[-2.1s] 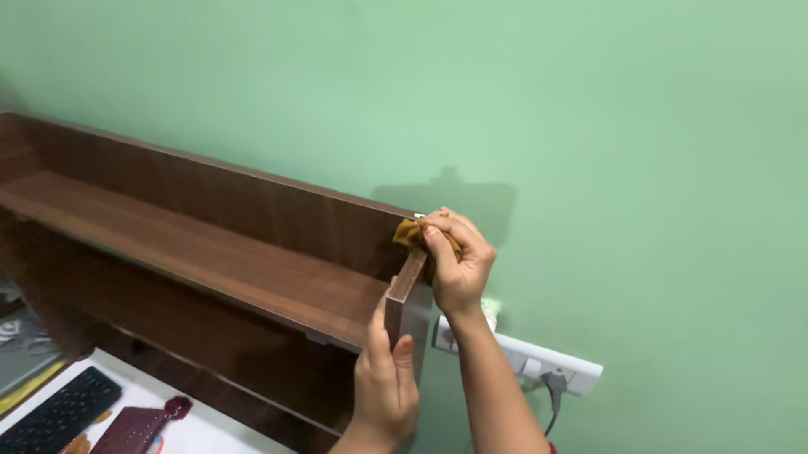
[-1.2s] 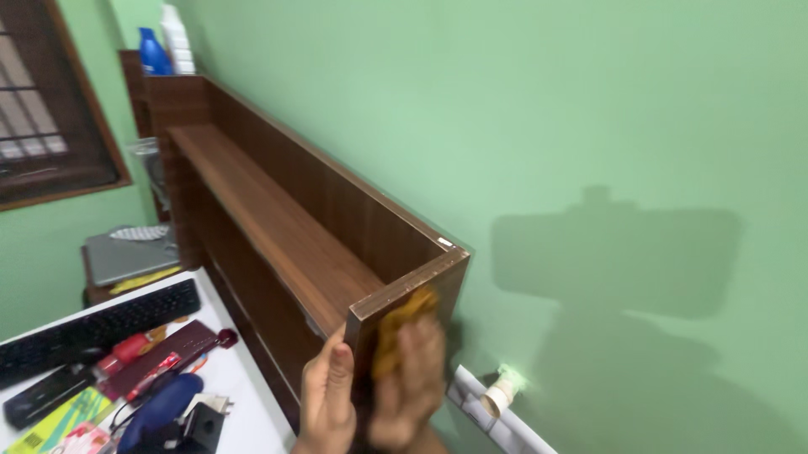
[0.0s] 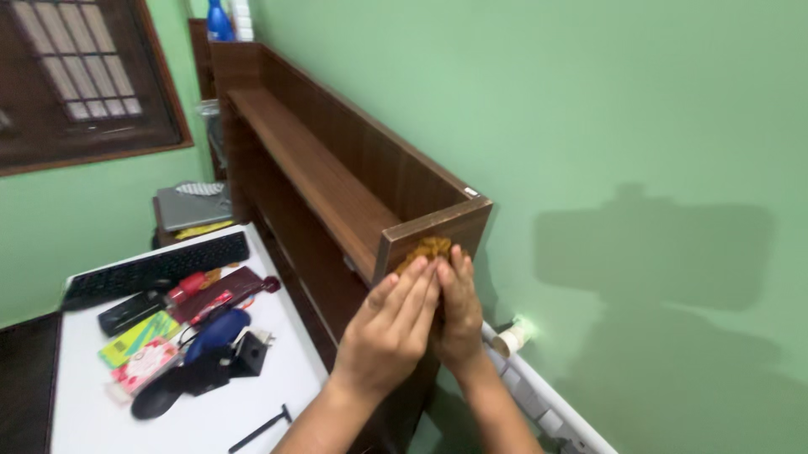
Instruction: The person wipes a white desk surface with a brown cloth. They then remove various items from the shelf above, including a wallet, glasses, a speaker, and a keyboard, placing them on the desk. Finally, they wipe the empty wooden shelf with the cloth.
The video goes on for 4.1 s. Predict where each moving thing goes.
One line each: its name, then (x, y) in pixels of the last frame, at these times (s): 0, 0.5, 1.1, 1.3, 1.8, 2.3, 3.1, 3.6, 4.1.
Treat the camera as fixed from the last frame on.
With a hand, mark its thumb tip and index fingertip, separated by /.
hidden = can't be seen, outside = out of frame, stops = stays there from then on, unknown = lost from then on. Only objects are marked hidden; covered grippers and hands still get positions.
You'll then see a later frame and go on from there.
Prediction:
mustard-brown cloth: (429, 251) (383, 224) (358, 257) (364, 256) (374, 279) (399, 244) (439, 299) (341, 303) (424, 258)
left hand: (428, 306)/(433, 271) (385, 286)/(383, 253) (347, 315)/(353, 280) (354, 309)/(362, 275) (365, 336)/(372, 298) (382, 301)/(382, 265) (351, 348)/(363, 285) (348, 357)/(315, 309) (388, 290)/(410, 250)
right hand: (425, 293)/(442, 268) (407, 263)/(401, 238) (380, 296)/(372, 268) (385, 291)/(380, 264) (394, 317)/(389, 287) (399, 289)/(422, 246) (437, 310)/(467, 280) (351, 349)/(355, 305) (427, 262)/(431, 235)

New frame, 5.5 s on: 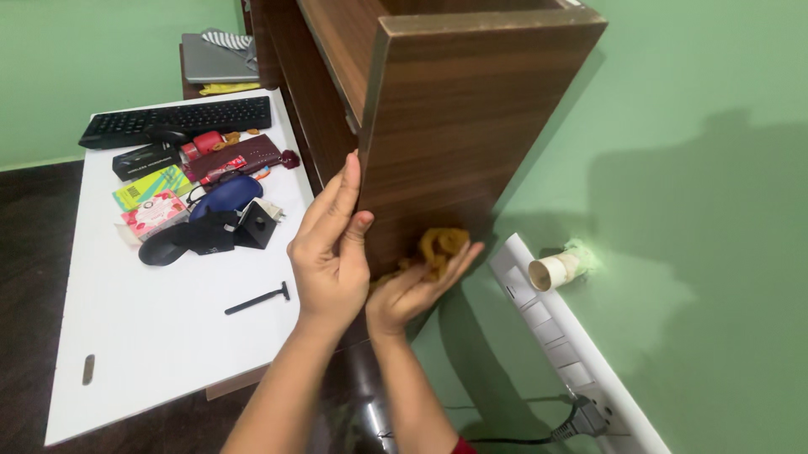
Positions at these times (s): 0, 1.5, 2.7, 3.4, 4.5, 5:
mustard-brown cloth: (439, 248) (399, 267) (412, 319) (335, 6) outside outside
left hand: (361, 208)/(353, 159) (379, 282)/(387, 270) (387, 341)/(389, 322) (302, 227)/(287, 196) (421, 6)/outside outside
right hand: (430, 260)/(472, 240) (385, 288)/(407, 267) (390, 325)/(426, 314) (365, 49)/outside (583, 13)/outside outside

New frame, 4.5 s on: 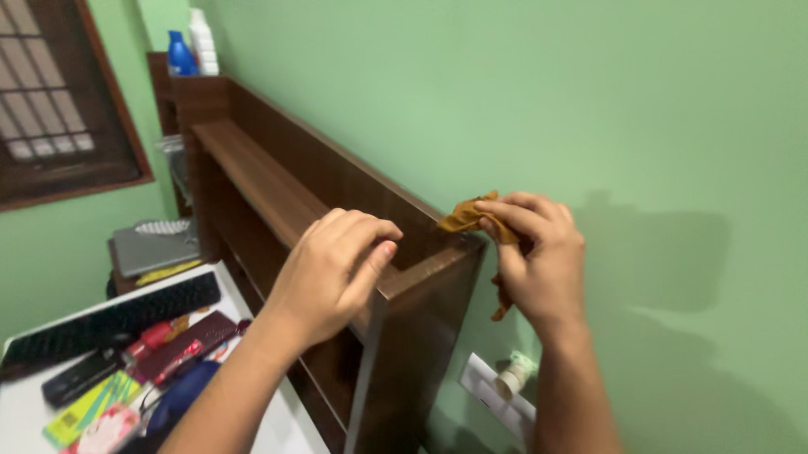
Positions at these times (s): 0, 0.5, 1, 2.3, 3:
mustard-brown cloth: (482, 217) (443, 195) (472, 225) (439, 183) (450, 204)
left hand: (389, 246)/(390, 235) (395, 183)/(406, 165) (399, 185)/(412, 179) (419, 188)/(426, 181) (417, 190)/(428, 185)
right hand: (489, 229)/(477, 205) (468, 198)/(454, 191) (512, 237)/(486, 230) (454, 216)/(437, 187) (468, 234)/(473, 192)

